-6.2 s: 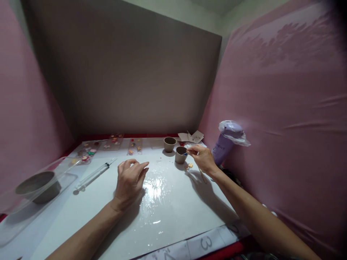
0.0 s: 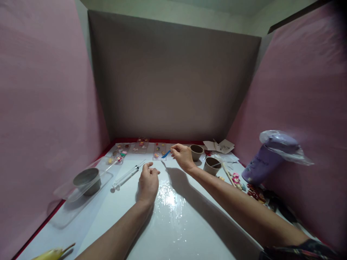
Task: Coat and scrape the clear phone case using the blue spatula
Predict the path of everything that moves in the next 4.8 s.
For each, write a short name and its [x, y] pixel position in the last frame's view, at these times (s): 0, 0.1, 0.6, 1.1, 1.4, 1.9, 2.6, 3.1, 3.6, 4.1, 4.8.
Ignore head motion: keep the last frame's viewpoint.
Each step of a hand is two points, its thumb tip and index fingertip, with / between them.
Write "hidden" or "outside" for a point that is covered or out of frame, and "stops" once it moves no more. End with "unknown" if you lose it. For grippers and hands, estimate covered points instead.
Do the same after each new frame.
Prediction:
blue plastic spatula: [167, 154] [165, 155] [170, 153] [169, 153] [168, 153] [168, 153] [168, 154] [168, 154] [173, 153] [195, 166] [199, 167]
right hand: [172, 149]/[170, 151] [170, 150]/[168, 152] [174, 148]/[171, 151] [173, 150]/[170, 153] [173, 150]/[170, 152] [173, 149]/[170, 152] [173, 150]/[169, 153] [173, 150]/[169, 153] [178, 150]/[175, 152] [202, 164]/[200, 165] [207, 169]/[203, 169]

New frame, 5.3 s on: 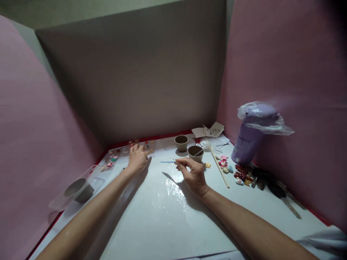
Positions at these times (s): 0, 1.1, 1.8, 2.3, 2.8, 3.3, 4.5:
left hand: [146, 156]/[152, 154] [151, 156]/[152, 153] [151, 156]/[153, 152] [151, 156]/[153, 153] [151, 156]/[152, 153] [149, 156]/[151, 152] [141, 171]/[143, 166]

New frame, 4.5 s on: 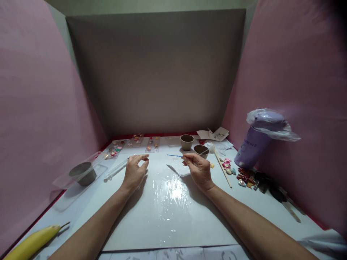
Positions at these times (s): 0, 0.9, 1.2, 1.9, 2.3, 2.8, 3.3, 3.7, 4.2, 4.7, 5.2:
blue plastic spatula: [177, 155] [172, 158] [170, 162] [169, 164] [169, 163] [169, 162] [169, 161] [171, 160] [172, 158] [178, 155] [182, 152]
left hand: [147, 160]/[149, 157] [150, 163]/[151, 160] [154, 166]/[155, 159] [155, 166]/[154, 167] [156, 166]/[155, 170] [151, 161]/[155, 165] [150, 161]/[154, 163] [151, 164]/[153, 159] [148, 162]/[151, 156] [151, 161]/[150, 154] [160, 158]/[159, 150]
right hand: [183, 157]/[182, 155] [182, 160]/[182, 157] [180, 163]/[179, 160] [179, 163]/[179, 161] [179, 160]/[179, 158] [180, 161]/[181, 159] [181, 161]/[181, 159] [183, 160]/[183, 158] [184, 159]/[184, 157] [187, 155]/[188, 153] [192, 153]/[191, 152]

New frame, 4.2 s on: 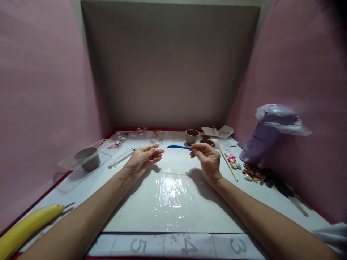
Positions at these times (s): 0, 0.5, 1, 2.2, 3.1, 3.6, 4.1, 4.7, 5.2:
blue plastic spatula: [181, 147] [186, 144] [191, 141] [199, 134] [199, 134] [196, 137] stops
left hand: [156, 149]/[159, 145] [159, 148]/[158, 142] [168, 146]/[167, 139] [190, 150]/[192, 141] [185, 141]/[185, 137] [187, 134]/[182, 134] [188, 138]/[181, 138] [187, 139]/[181, 140] [184, 135]/[178, 138]
right hand: [193, 148]/[193, 146] [196, 145]/[197, 143] [201, 143]/[200, 142] [210, 137]/[207, 135] [210, 136]/[208, 135] [209, 138]/[207, 137] stops

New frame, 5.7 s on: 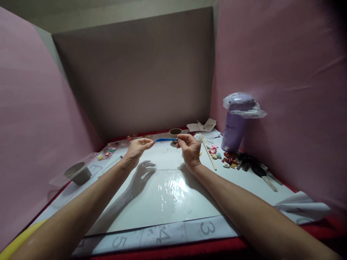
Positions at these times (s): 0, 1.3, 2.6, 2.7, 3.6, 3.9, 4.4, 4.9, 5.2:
blue plastic spatula: [168, 139] [167, 143] [170, 125] [169, 124] [185, 173] [187, 178] stops
left hand: [157, 143]/[154, 143] [148, 150]/[151, 151] [141, 154]/[143, 151] stops
right hand: [178, 138]/[178, 137] [178, 140]/[177, 138] [175, 130]/[177, 125] [175, 129]/[177, 124] [198, 174]/[193, 175] [202, 178]/[196, 179] [211, 141]/[204, 141] [198, 137]/[196, 132] [195, 136]/[197, 133]

